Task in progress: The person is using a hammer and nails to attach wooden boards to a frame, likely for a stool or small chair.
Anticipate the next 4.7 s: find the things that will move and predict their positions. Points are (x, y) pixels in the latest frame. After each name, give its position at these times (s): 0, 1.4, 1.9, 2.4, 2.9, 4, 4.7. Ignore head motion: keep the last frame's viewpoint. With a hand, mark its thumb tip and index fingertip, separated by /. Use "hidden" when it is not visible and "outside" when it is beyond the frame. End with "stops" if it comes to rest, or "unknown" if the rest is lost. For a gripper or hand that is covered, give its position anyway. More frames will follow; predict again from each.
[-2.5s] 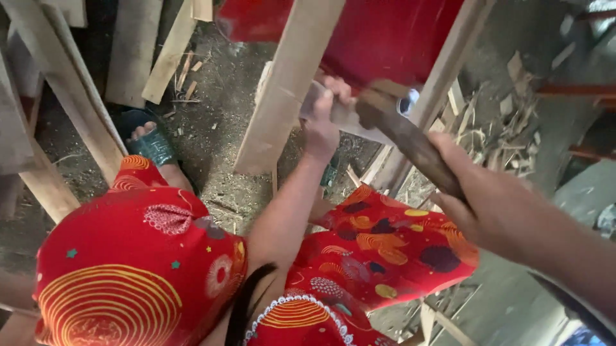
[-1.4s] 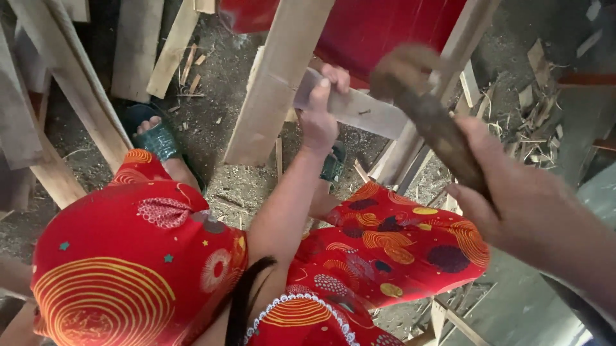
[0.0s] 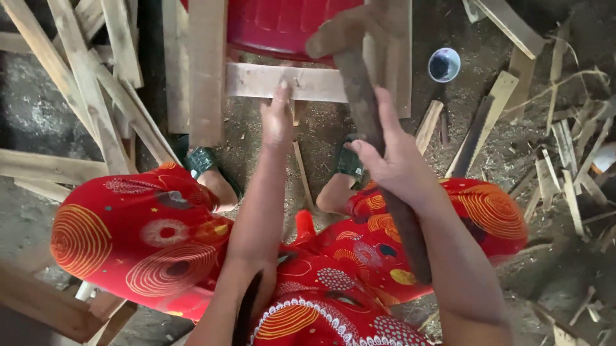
claw hammer with wooden handle: (375, 139) (367, 145) (357, 152) (347, 153) (358, 149) (358, 145) (355, 153)
left hand: (286, 79)/(270, 98) (307, 110)/(306, 98) (252, 82)/(273, 64) (257, 73)/(261, 68) (314, 108)/(303, 82) (289, 109)/(316, 96) (316, 114)/(302, 64)
right hand: (356, 146)/(367, 87) (350, 146)/(371, 93) (336, 158)/(354, 102) (324, 156)/(339, 101) (342, 146)/(360, 91) (339, 141)/(361, 91) (334, 146)/(355, 99)

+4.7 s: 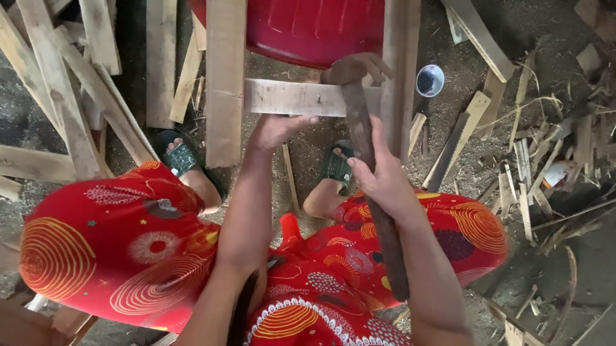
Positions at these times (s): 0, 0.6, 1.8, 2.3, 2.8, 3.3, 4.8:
claw hammer with wooden handle: (369, 168) (365, 167) (360, 159) (371, 174) (376, 139) (375, 147) (404, 120)
left hand: (327, 124)/(316, 73) (324, 129)/(311, 77) (257, 73)/(249, 68) (257, 73)/(250, 70) (259, 74)/(254, 72) (272, 77)/(267, 77) (277, 76)/(274, 77)
right hand: (349, 160)/(371, 115) (342, 157)/(364, 110) (342, 161)/(353, 106) (351, 179)/(361, 132) (355, 152)/(352, 80) (353, 157)/(352, 99) (401, 145)/(392, 86)

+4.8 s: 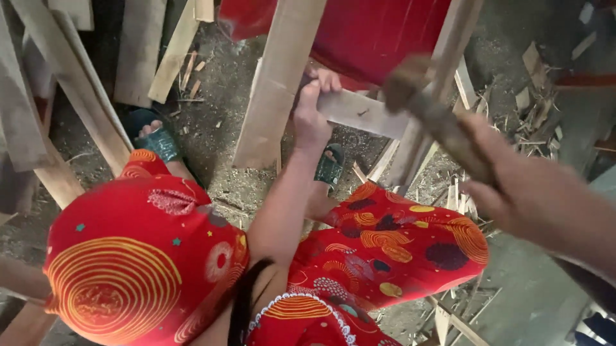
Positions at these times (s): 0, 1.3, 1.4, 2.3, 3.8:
claw hammer with wooden handle: (472, 159) (460, 156) (479, 161) (461, 177) (438, 203)
wooden frame with crosspiece: (354, 110) (357, 108) (359, 112) (356, 104) (343, 95)
left hand: (320, 82)/(316, 82) (326, 82)/(332, 93) (329, 82)/(328, 85) (309, 73)/(308, 69) (323, 126)/(325, 124)
right hand: (469, 183)/(459, 122) (456, 179)/(440, 129) (474, 185)/(465, 131) (442, 177)/(461, 129) (427, 195)/(449, 143)

